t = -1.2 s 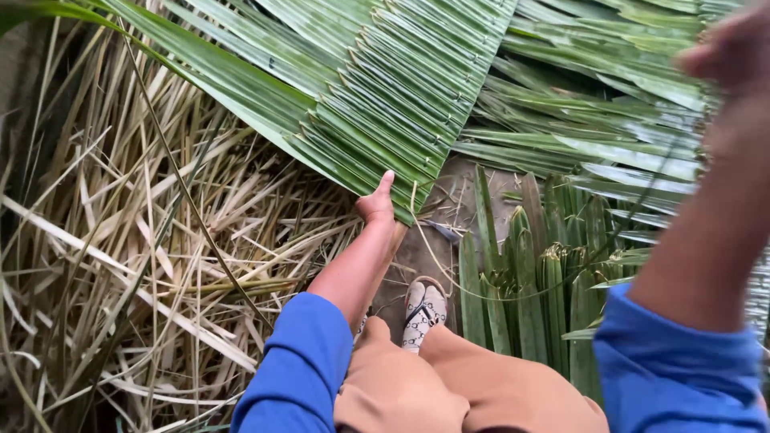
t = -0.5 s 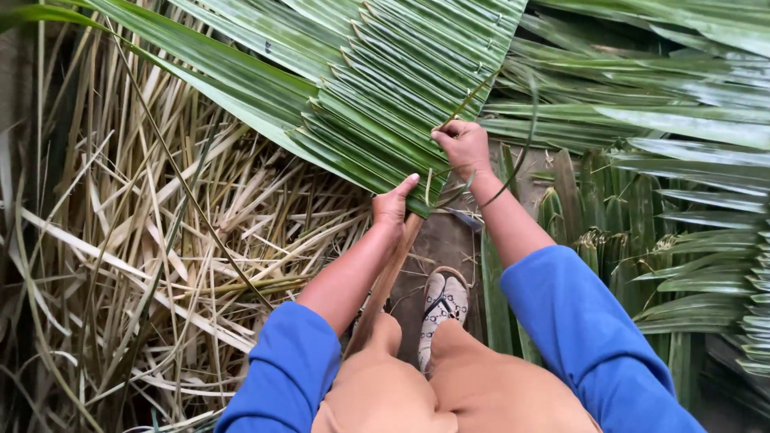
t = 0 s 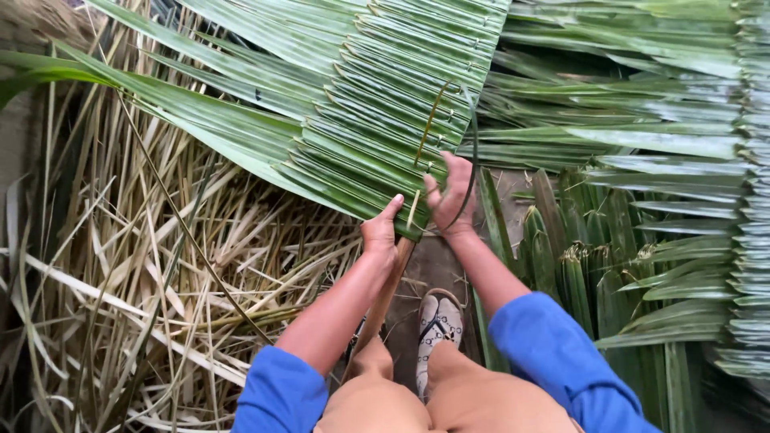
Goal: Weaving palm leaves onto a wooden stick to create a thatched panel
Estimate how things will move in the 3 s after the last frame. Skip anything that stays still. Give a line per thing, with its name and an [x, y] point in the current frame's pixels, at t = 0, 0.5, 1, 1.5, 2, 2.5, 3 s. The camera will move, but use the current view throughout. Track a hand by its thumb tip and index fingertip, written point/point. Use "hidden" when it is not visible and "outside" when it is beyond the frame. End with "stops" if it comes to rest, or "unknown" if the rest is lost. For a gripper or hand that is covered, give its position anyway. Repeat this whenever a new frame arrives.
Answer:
thin palm stitching strip: [472, 114] [492, 130] [487, 156] [418, 224] [407, 241] [421, 225] [407, 241]
left hand: [402, 197]/[392, 204] [415, 173]/[405, 182] [412, 176]/[399, 183] [415, 180]/[403, 188] [415, 183]/[402, 188] [414, 181]/[402, 194] [406, 182]/[398, 182]
right hand: [425, 174]/[437, 158] [444, 178]/[451, 167] [418, 202]/[418, 200] [412, 255]/[417, 235] [397, 275]/[395, 272] [415, 228]/[410, 224] [395, 260]/[394, 273]

